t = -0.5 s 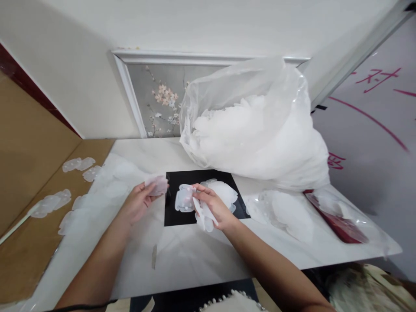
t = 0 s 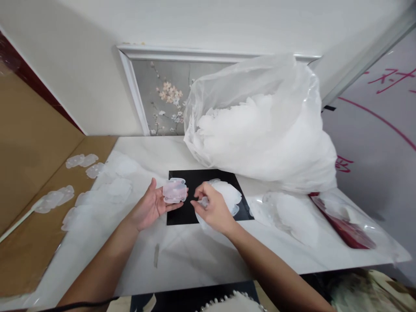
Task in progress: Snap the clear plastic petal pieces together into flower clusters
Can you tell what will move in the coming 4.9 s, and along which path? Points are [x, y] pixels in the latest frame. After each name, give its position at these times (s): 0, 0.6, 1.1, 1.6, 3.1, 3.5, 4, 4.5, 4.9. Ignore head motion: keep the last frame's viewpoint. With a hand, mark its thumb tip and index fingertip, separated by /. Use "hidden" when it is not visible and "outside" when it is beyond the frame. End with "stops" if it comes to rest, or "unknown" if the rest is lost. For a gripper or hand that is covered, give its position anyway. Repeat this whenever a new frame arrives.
bunch of clear plastic petals: [204, 215] [203, 218] [203, 221] [208, 219] [200, 220] [204, 219] [206, 218] [207, 217] [193, 213]
clear plastic petal piece: [175, 191] [179, 195] [180, 197] [184, 195] [183, 193] [183, 192] [185, 190] [187, 191] hidden
clear plastic petal piece: hidden hidden hidden hidden hidden hidden hidden [159, 189] [169, 194]
left hand: [155, 176]/[183, 183] [159, 179]/[187, 185] [135, 177]/[135, 173] [127, 187]/[126, 184] [155, 189]/[152, 179] [124, 196]/[128, 186] [132, 187]/[134, 189] [156, 179]/[157, 177] [153, 175]/[170, 177]
right hand: [193, 201]/[196, 198] [194, 200]/[181, 191] [190, 196]/[188, 195] [194, 194]/[191, 191] [189, 196]/[188, 196] [192, 196]/[190, 193] [194, 196]/[192, 191] [195, 194]/[194, 192] [187, 207]/[182, 185]

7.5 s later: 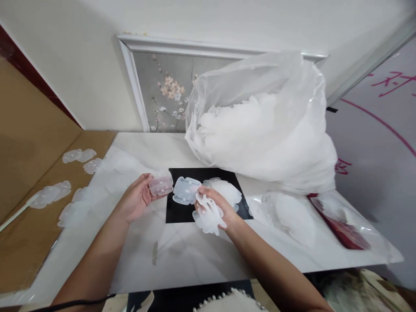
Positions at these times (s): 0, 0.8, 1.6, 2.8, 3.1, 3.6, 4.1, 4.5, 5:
bunch of clear plastic petals: [209, 216] [198, 215] [206, 218] [206, 216] [205, 216] [206, 215] [198, 214] [193, 215] [203, 221]
clear plastic petal piece: [161, 183] [178, 191] [185, 192] [188, 190] [185, 195] [185, 196] hidden hidden hidden
clear plastic petal piece: hidden hidden hidden [142, 181] [157, 184] [166, 189] [169, 191] [174, 197] [179, 192]
left hand: [155, 175]/[154, 178] [163, 180]/[175, 179] [126, 188]/[122, 184] [144, 174]/[137, 175] [150, 178]/[145, 177] [160, 182]/[157, 184] [162, 180]/[163, 184] [167, 183]/[168, 190] [133, 174]/[130, 165]
right hand: [199, 188]/[203, 197] [189, 195]/[184, 196] [195, 192]/[200, 201] [195, 195]/[193, 194] [194, 195]/[197, 196] [194, 192]/[199, 196] [190, 195]/[203, 204] [186, 200]/[179, 196] [190, 194]/[197, 207]

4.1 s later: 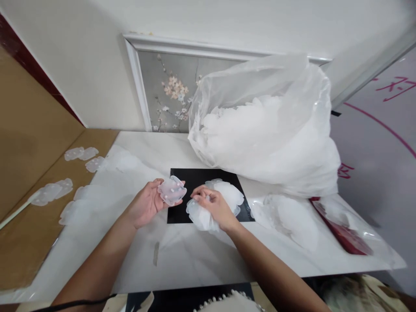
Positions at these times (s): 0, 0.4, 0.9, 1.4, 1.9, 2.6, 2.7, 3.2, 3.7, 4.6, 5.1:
bunch of clear plastic petals: [201, 215] [196, 216] [205, 222] [208, 222] [209, 222] [192, 211] [192, 211] [192, 213] [202, 219] [207, 224] [212, 173]
clear plastic petal piece: [172, 191] [177, 197] [182, 192] [184, 192] [185, 192] hidden hidden hidden hidden hidden hidden
clear plastic petal piece: hidden hidden hidden hidden [128, 175] [171, 192] [173, 193] [176, 197] [184, 188] [180, 185] [198, 154]
left hand: [165, 180]/[166, 184] [170, 183]/[171, 190] [135, 172]/[132, 164] [134, 172]/[130, 168] [128, 167]/[127, 169] [151, 169]/[173, 171] [153, 170]/[176, 172] [153, 172]/[180, 175] [160, 174]/[183, 178] [148, 168]/[175, 169] [172, 155]/[174, 154]
right hand: [193, 195]/[206, 205] [189, 201]/[181, 196] [193, 194]/[200, 207] [195, 193]/[202, 209] [195, 194]/[201, 207] [190, 206]/[185, 187] [189, 205]/[186, 184] [187, 204]/[182, 189] [192, 193]/[191, 203] [194, 202]/[184, 193] [203, 150]/[201, 156]

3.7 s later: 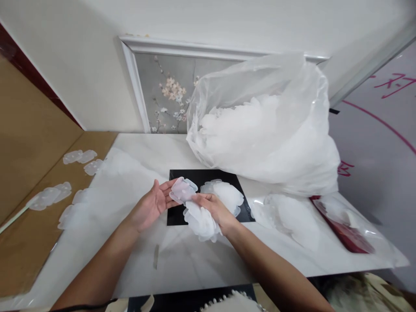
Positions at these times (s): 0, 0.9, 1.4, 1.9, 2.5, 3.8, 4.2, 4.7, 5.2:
bunch of clear plastic petals: [202, 221] [207, 226] [210, 174] hidden hidden hidden hidden hidden hidden
clear plastic petal piece: [183, 190] [179, 186] [196, 155] hidden hidden hidden hidden hidden hidden
clear plastic petal piece: hidden hidden hidden hidden hidden [178, 194] [186, 187] stops
left hand: [158, 177]/[182, 180] [146, 171]/[174, 171] [170, 157]/[173, 156] [207, 110]/[201, 102] [166, 133]/[163, 131] [172, 181]/[167, 181] [165, 173]/[160, 176] [167, 174]/[175, 172] [161, 171]/[173, 169]
right hand: [191, 195]/[190, 205] [193, 204]/[183, 194] [201, 152]/[199, 158] [237, 92]/[247, 86] [225, 118]/[232, 105] [182, 195]/[182, 199] [193, 184]/[191, 178] [201, 176]/[189, 176] [207, 173]/[189, 176]

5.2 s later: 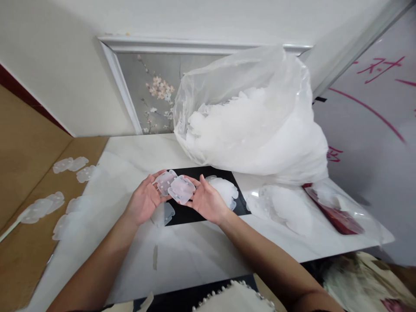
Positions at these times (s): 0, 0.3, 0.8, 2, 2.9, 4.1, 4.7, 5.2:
clear plastic petal piece: [166, 182] [165, 182] [168, 185] [164, 180] [165, 182] [164, 181] [167, 193] [159, 203]
clear plastic petal piece: [181, 189] [182, 189] [195, 179] [191, 182] [192, 185] [191, 184] [189, 182] [207, 197]
left hand: [154, 174]/[166, 171] [154, 173]/[166, 170] [154, 174]/[168, 171] [171, 193]/[165, 169] [148, 171]/[165, 172] [166, 195]/[166, 172] [167, 183]/[166, 194] [164, 212]/[166, 197]
right hand: [199, 172]/[182, 177] [200, 172]/[182, 176] [205, 174]/[204, 169] [195, 196]/[194, 170] [204, 195]/[196, 175] [196, 179]/[197, 179] [200, 174]/[192, 173] [199, 185]/[199, 189]

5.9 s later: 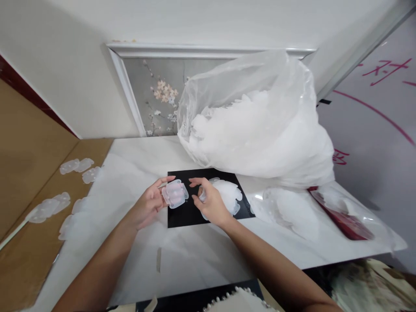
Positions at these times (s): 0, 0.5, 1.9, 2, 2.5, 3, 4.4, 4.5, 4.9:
clear plastic petal piece: [175, 193] [176, 195] [187, 190] [187, 187] hidden hidden hidden hidden hidden
clear plastic petal piece: [203, 196] [200, 200] [212, 210] [214, 208] hidden hidden hidden hidden hidden
clear plastic petal piece: [175, 195] [176, 197] [186, 195] [187, 193] hidden hidden hidden hidden hidden
overlapping clear plastic petals: [50, 206] [50, 206] [50, 206] [50, 206] [50, 206] [60, 214] hidden hidden hidden
left hand: [169, 204]/[175, 178] [168, 209]/[179, 179] [185, 199]/[189, 202] [181, 198]/[186, 203] [137, 292]/[152, 292] [40, 229]/[53, 219] [146, 177]/[141, 177] [165, 182]/[163, 174] [174, 189]/[182, 183]
right hand: [195, 196]/[189, 181] [193, 199]/[182, 185] [197, 186]/[199, 186] [198, 178]/[200, 180] [212, 116]/[218, 106] [116, 173]/[114, 172] [158, 205]/[158, 193] [180, 194]/[181, 184] [189, 192]/[183, 187]

